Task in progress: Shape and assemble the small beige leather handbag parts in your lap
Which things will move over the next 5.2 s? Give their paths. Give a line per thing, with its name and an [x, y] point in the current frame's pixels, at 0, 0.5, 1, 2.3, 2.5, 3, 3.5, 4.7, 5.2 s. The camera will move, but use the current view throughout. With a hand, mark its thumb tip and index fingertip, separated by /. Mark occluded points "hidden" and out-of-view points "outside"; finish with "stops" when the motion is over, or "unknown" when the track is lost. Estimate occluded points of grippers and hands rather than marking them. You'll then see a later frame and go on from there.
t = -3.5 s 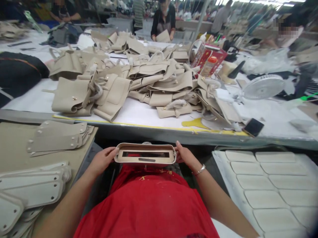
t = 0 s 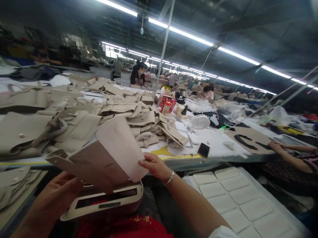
beige leather handbag shell: [105, 205] [105, 205] [109, 207] [111, 207] [110, 205] [111, 191] [111, 198] [112, 197] [114, 200]
beige bag insert with oblong base panel: [104, 155] [109, 163] [111, 172] [109, 195] [108, 194] [114, 192] [114, 192] [112, 198] [115, 195]
left hand: [86, 172]/[89, 161] [66, 200]/[71, 185] [74, 201]/[75, 193] [72, 197]/[65, 198] [74, 196]/[77, 182] [114, 201]/[118, 193] [112, 216]/[125, 188] [113, 201]/[125, 190] [83, 192]/[75, 187]
right hand: [142, 161]/[138, 160] [129, 167]/[128, 168] [130, 170]/[132, 172] [123, 187]/[112, 182] [123, 186]/[110, 181] [127, 181]/[128, 175] [137, 183]/[136, 183] unknown

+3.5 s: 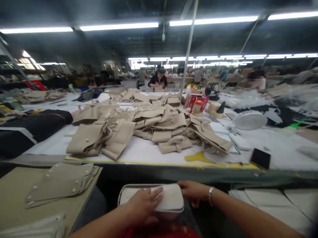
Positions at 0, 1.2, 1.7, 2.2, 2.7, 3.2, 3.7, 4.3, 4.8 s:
left hand: [156, 224]/[164, 196] [155, 209]/[164, 199] [129, 194]/[122, 188] [123, 196]/[118, 206] [119, 200]/[117, 205] [118, 186]/[118, 204] [121, 195]/[118, 202] [122, 192]/[118, 201] [126, 196]/[120, 202]

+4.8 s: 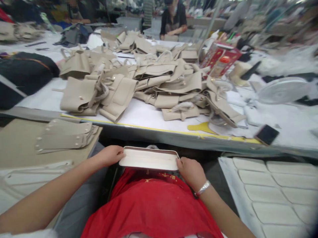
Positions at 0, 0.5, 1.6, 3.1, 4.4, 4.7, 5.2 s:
left hand: [129, 154]/[123, 158] [170, 179]/[175, 163] [123, 148]/[119, 153] [158, 155]/[163, 155] [128, 154]/[132, 151] [145, 168]/[147, 162] [150, 171]/[151, 170]
right hand: [179, 160]/[183, 166] [178, 158]/[181, 166] [173, 158]/[179, 168] [171, 154]/[170, 156] [148, 151]/[154, 148] [164, 164]/[164, 159] [170, 172]/[169, 172]

